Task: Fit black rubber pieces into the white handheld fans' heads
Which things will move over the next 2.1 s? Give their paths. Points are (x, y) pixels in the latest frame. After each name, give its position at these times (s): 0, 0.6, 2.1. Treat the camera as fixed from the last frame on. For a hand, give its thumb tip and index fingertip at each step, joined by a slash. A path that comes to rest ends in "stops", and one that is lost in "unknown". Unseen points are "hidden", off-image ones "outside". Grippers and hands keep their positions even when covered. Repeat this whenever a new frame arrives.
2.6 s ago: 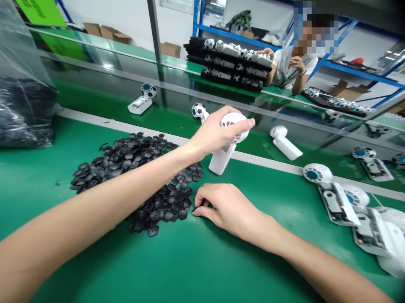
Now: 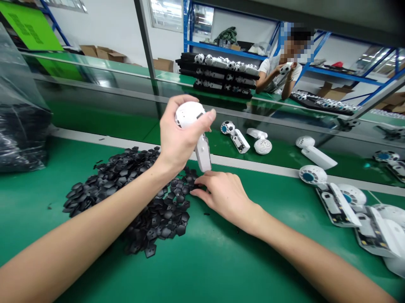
white handheld fan: (199, 138) (189, 137) (224, 196)
black rubber piece: (200, 115) hidden (222, 146)
black rubber piece: (198, 187) (203, 188) (226, 162)
left hand: (219, 112)/(198, 105) (194, 89)/(179, 98) (233, 125)/(221, 152)
right hand: (194, 191)/(196, 188) (199, 193)/(200, 190) (224, 164)/(225, 163)

